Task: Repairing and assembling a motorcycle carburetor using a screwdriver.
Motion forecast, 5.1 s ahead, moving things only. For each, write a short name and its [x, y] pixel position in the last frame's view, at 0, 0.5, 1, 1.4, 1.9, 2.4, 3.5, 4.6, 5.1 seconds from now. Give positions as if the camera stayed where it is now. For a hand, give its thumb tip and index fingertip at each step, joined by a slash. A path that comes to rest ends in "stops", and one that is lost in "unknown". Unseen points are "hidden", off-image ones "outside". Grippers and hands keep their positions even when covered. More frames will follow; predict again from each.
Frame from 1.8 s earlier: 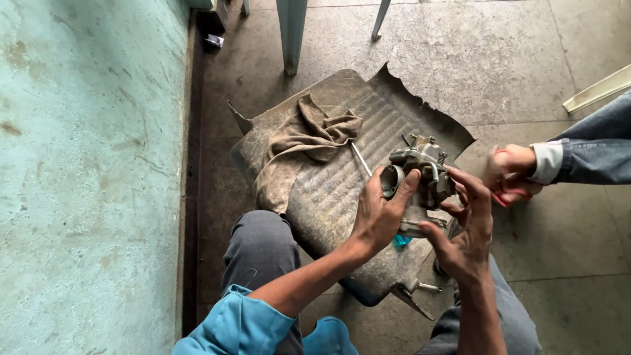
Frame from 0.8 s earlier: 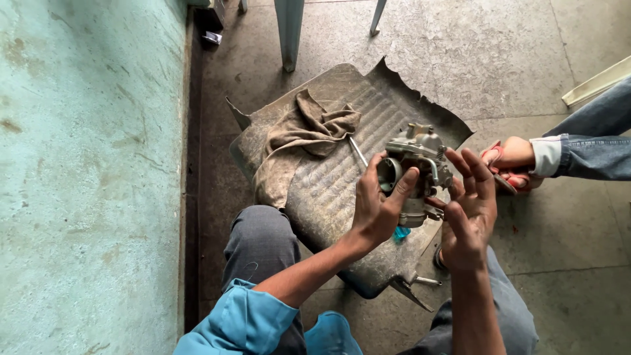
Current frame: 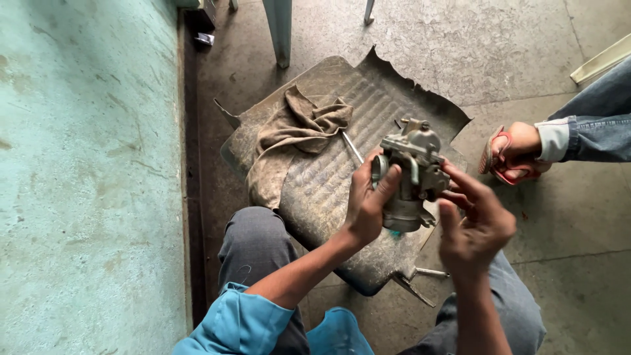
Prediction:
metal motorcycle carburetor: [410, 176] [418, 210] [446, 183] [407, 166] [409, 197] [406, 206] [411, 207] [399, 277] [399, 274]
left hand: [400, 177]/[404, 162] [400, 167]/[411, 200] [353, 139]/[402, 148] [385, 152]/[404, 147] [390, 155]/[421, 173] [399, 162]/[433, 188] [400, 167]/[431, 185] [382, 256]/[401, 248] [381, 261]/[400, 252]
right hand: [442, 193]/[454, 168] [452, 234]/[457, 158] [486, 215]/[484, 165] [404, 223]/[443, 181] [431, 237]/[458, 175] [407, 250]/[415, 227] [386, 272]/[417, 228] [389, 316]/[401, 281] [393, 314]/[403, 293]

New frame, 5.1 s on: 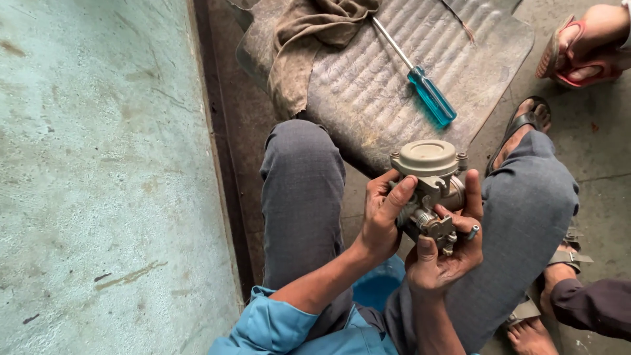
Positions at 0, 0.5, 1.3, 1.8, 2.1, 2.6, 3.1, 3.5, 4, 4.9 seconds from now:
metal motorcycle carburetor: [430, 195] [422, 194] [423, 193] [420, 189] [409, 177] [407, 185] [404, 180] [422, 186] [428, 191] [413, 196]
left hand: [409, 182]/[430, 174] [395, 170]/[427, 163] [393, 171]/[427, 162] [398, 170]/[430, 157] [390, 165]/[407, 151] [426, 207]/[402, 156] [420, 204]/[392, 146] [438, 218]/[405, 156] [443, 219]/[412, 158] [442, 229]/[409, 159]
right hand: [424, 234]/[434, 215] [429, 234]/[442, 210] [428, 242]/[433, 214] [429, 229]/[435, 201] [428, 216]/[429, 195] [447, 226]/[474, 207] [455, 225]/[452, 219] [451, 215]/[431, 212] [440, 218]/[428, 218] [451, 211]/[433, 216]

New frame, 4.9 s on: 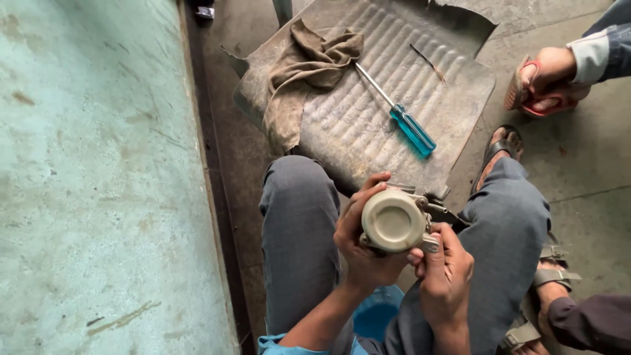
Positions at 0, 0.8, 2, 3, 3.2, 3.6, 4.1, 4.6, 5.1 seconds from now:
metal motorcycle carburetor: [396, 221] [403, 228] [395, 231] [386, 235] [385, 229] [392, 232] [397, 230] [391, 231] [393, 235]
left hand: [422, 251]/[388, 186] [437, 265]/[399, 198] [401, 262]/[385, 195] [395, 274]/[377, 200] [383, 264]/[375, 191] [398, 265]/[383, 195] [415, 268]/[389, 196] [403, 271]/[378, 200] [399, 273]/[376, 200]
right hand: [434, 234]/[419, 240] [431, 243]/[431, 230] [445, 309]/[454, 303] [409, 270]/[433, 229] [402, 268]/[438, 229] [417, 265]/[443, 228] [421, 261]/[441, 226] [420, 247]/[416, 255] [424, 263]/[426, 216]

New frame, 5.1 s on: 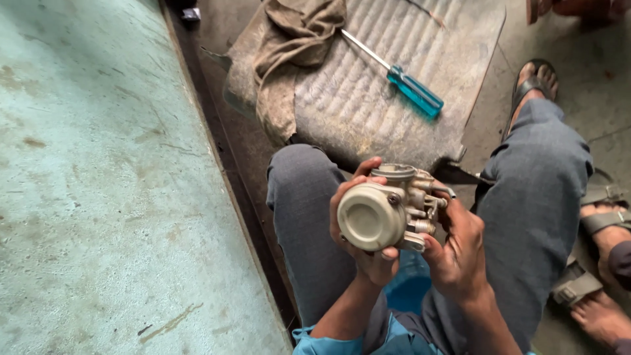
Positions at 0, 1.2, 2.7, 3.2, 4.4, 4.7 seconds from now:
metal motorcycle carburetor: [387, 210] [378, 183] [385, 191] [385, 174] [389, 166] [389, 164]
left hand: [395, 251]/[364, 176] [358, 191]/[357, 166] [334, 180]/[369, 149] [332, 166]/[367, 145] [368, 168]/[379, 154] [367, 168]/[378, 153]
right hand: [424, 234]/[426, 181] [408, 211]/[428, 201] [472, 242]/[507, 216] [462, 229]/[475, 224] [436, 197]/[451, 206] [434, 189]/[449, 198]

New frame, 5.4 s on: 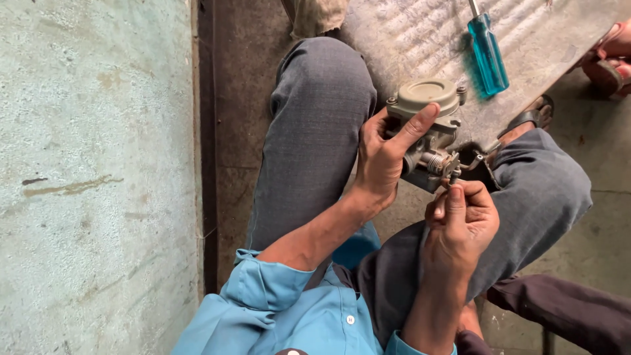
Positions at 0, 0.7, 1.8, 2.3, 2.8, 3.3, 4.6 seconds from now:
metal motorcycle carburetor: [429, 133] [427, 127] [421, 123] [422, 122] [418, 122] [419, 121] [446, 132]
left hand: [428, 113]/[435, 103] [428, 108]/[430, 102] [418, 96]/[422, 97] [417, 96]/[422, 93] [413, 93]/[418, 96] [410, 94]/[417, 97] [427, 142]/[452, 97]
right hand: [455, 186]/[451, 190] [449, 168]/[458, 182] [460, 169]/[446, 170] [450, 166]/[449, 175] [452, 160]/[457, 170] [442, 155]/[452, 167] [470, 188]/[462, 217]

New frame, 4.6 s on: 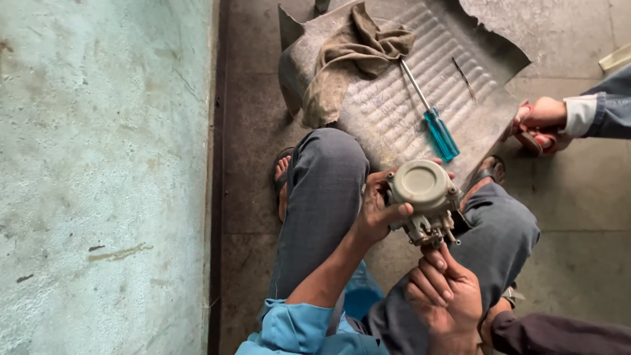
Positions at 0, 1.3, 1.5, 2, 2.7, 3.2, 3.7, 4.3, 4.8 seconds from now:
metal motorcycle carburetor: [424, 199] [411, 189] [401, 189] [398, 188] [396, 188] [400, 189] [403, 185] [414, 203] [412, 205]
screwdriver with teal handle: [430, 111] [430, 111] [430, 111] [439, 125] [449, 294] [460, 295] [465, 312] [441, 337] [449, 340]
left hand: [412, 207]/[425, 175] [376, 159]/[411, 163] [363, 163]/[400, 162] [360, 163]/[397, 160] [364, 162]/[390, 161] [366, 165]/[394, 163] [378, 169]/[396, 165] [415, 201]/[411, 174] [415, 202]/[408, 177]
right hand: [448, 242]/[445, 265] [536, 242]/[541, 240] [468, 161]/[479, 147] [442, 140]/[446, 137] [459, 322]/[478, 321] [463, 321]/[485, 319] [477, 342]/[500, 333] outside/[446, 342] outside/[471, 350]

